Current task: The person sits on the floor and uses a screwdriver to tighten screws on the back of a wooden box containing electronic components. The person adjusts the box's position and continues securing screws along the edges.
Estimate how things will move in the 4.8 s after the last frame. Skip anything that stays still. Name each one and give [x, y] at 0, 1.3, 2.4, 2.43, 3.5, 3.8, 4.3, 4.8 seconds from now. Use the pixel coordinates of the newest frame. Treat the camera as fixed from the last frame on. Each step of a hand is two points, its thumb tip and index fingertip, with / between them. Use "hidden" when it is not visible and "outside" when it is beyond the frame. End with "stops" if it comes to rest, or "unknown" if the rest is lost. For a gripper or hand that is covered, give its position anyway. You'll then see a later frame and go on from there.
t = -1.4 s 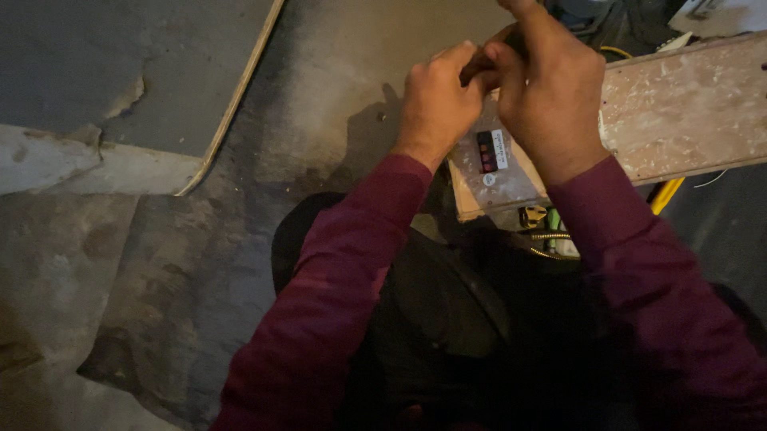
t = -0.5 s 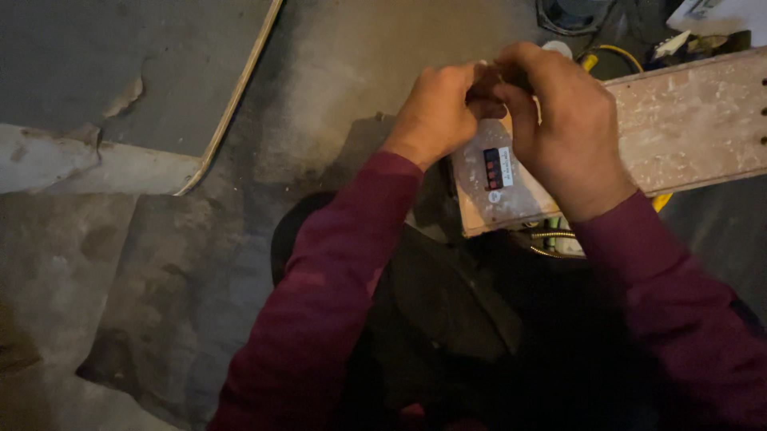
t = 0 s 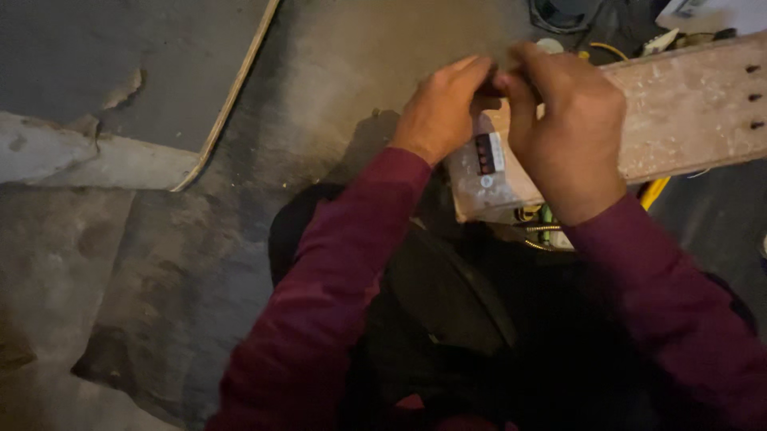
rectangular wooden box: [629, 123] [619, 123] [611, 120] [611, 119] [622, 120] [616, 121] [626, 125] [620, 127]
thin screwdriver: hidden hidden hidden hidden hidden hidden [510, 100] [540, 99]
left hand: [474, 97]/[490, 61] [486, 87]/[493, 72] [481, 83]/[480, 69] [479, 84]/[479, 71] [465, 85]/[475, 59] [461, 91]/[482, 70] [465, 89]/[478, 87] [474, 80]/[494, 77]
right hand: [516, 77]/[517, 58] outside/[498, 41] outside/[501, 41] outside/[503, 34] outside/[501, 34] outside/[525, 33] [519, 82]/[532, 90] [533, 99]/[551, 87]

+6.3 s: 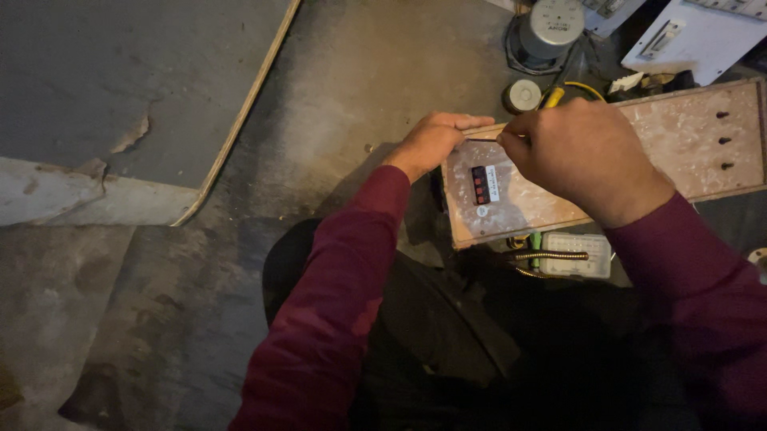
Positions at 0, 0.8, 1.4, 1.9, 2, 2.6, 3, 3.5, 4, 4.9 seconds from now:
thin screwdriver: [496, 141] [482, 136] [473, 133] [479, 135] [487, 135] [477, 134] [491, 136] [509, 140] [493, 138] hidden
left hand: [464, 133]/[491, 120] [462, 158]/[479, 137] [463, 156]/[477, 126] [469, 154]/[483, 121] [464, 156]/[479, 131] [467, 154]/[483, 129] [471, 152]/[483, 137] [464, 157]/[491, 123] [471, 154]/[493, 127] [477, 152]/[485, 134]
right hand: [503, 138]/[517, 140] [483, 125]/[500, 108] [499, 124]/[505, 124] [503, 131]/[507, 124] [511, 137]/[517, 132] [508, 129]/[512, 134] [489, 129]/[499, 133] [515, 135]/[500, 154] [498, 148]/[519, 135] [495, 136]/[498, 134]

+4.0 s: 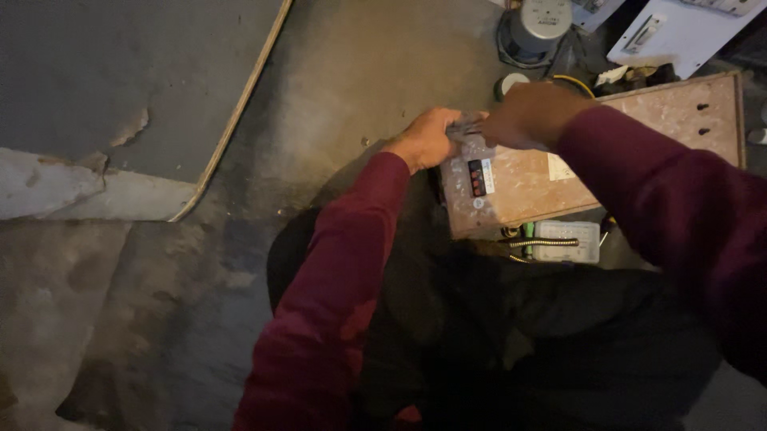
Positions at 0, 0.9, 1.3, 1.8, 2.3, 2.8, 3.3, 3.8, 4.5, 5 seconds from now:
thin screwdriver: [481, 132] hidden hidden [468, 126] [520, 186] [506, 227] [501, 229] [500, 224] stops
left hand: [460, 148]/[480, 122] [466, 147]/[473, 130] [465, 149]/[475, 133] [470, 129]/[480, 124] [460, 155]/[478, 102] [467, 230]/[491, 158] [466, 240]/[493, 155] [467, 241]/[475, 136] [452, 218]/[472, 137] [468, 238]/[502, 150]
right hand: [486, 141]/[506, 129] [483, 130]/[485, 128] [486, 132]/[492, 135] [496, 144]/[508, 146] [516, 191]/[518, 189] [514, 236]/[516, 243] [513, 236]/[511, 249] [507, 229]/[519, 228] [489, 235]/[527, 232] [517, 229]/[514, 223]

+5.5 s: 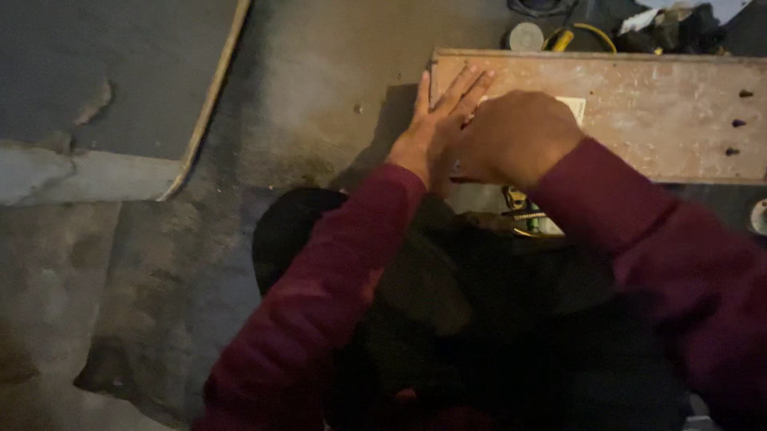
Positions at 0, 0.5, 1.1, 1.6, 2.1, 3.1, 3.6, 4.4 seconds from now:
thin screwdriver: [465, 180] hidden hidden [488, 170] [573, 198] [504, 179] [490, 173] [505, 168]
left hand: [448, 185]/[491, 110] [449, 183]/[503, 95] [437, 185]/[498, 104] [450, 198]/[499, 127] [538, 190]/[543, 177] [449, 176]/[472, 98] [440, 175]/[469, 99] [437, 186]/[469, 103]
right hand: [460, 169]/[501, 154] [472, 167]/[490, 140] [487, 157]/[494, 144] [515, 179]/[512, 161] [572, 204]/[573, 189] [505, 189]/[513, 182] [489, 181]/[504, 174] [518, 167]/[520, 161]

